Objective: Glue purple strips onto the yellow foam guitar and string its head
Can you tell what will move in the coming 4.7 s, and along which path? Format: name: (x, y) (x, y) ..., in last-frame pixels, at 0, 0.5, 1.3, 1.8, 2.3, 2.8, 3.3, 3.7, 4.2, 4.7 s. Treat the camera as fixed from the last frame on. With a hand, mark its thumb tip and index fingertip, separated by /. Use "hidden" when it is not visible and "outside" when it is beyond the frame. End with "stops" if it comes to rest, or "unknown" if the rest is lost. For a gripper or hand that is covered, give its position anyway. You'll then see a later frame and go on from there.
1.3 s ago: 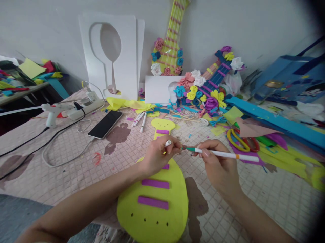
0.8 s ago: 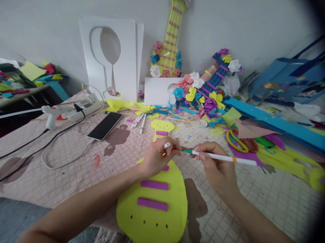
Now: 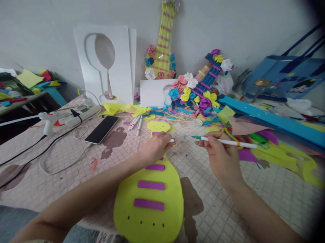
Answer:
white marker with green tip and orange band: (224, 142) (226, 139) (227, 138) (217, 140) (211, 144) (205, 145) (199, 150) (172, 124) (133, 121) (135, 120)
small white marker cap: (171, 140) (177, 132) (176, 130) (177, 139) (176, 142) (176, 146) (176, 152) hidden hidden hidden
left hand: (168, 143)/(167, 147) (175, 141)/(175, 140) (179, 140)/(176, 138) (173, 145)/(175, 147) (178, 145)/(176, 149) (177, 149)/(173, 151) (179, 154)/(176, 158) (157, 133)/(156, 137) (132, 125)/(131, 130) (135, 127)/(134, 127)
right hand: (209, 136)/(207, 138) (210, 134)/(209, 136) (213, 134)/(211, 136) (204, 136)/(202, 138) (204, 140)/(197, 141) (198, 142)/(192, 147) (190, 148)/(186, 154) (201, 136)/(190, 135) (201, 134)/(193, 135) (197, 137)/(189, 140)

